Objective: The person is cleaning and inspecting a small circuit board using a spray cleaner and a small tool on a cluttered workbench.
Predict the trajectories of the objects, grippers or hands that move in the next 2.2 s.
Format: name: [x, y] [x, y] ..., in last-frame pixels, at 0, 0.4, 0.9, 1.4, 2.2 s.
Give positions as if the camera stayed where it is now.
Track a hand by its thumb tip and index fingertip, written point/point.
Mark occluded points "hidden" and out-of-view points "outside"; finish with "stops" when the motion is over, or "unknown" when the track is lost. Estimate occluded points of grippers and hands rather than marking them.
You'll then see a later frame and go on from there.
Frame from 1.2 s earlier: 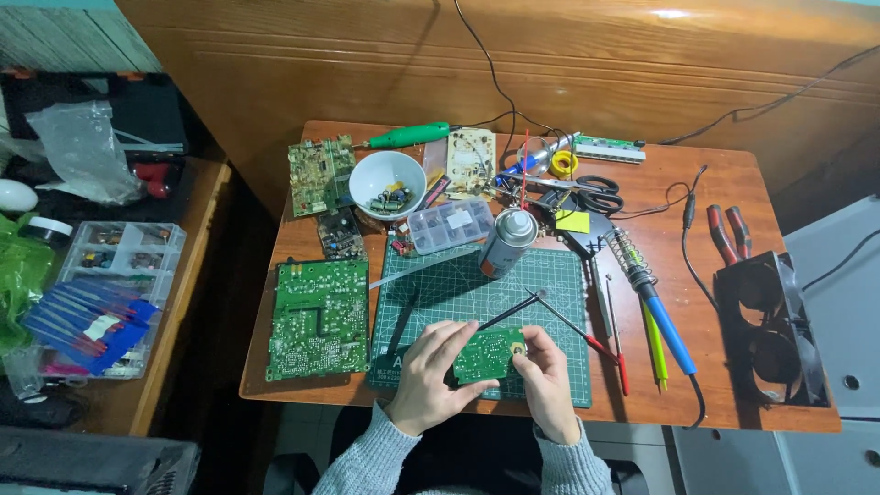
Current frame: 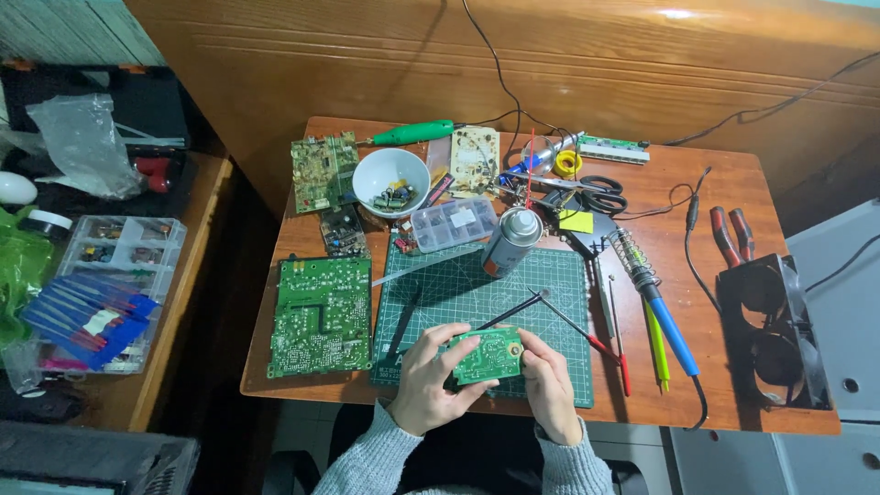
small green circuit board: [487, 355] [488, 356] [489, 348] [495, 349] [462, 344]
left hand: [495, 382]/[475, 338] [497, 382]/[478, 338] [491, 376]/[470, 331] [487, 380]/[465, 321] [454, 336]/[450, 311]
right hand: [523, 350]/[503, 326] [522, 349]/[505, 334] [526, 346]/[515, 351] [523, 345]/[530, 337] [504, 313]/[495, 314]

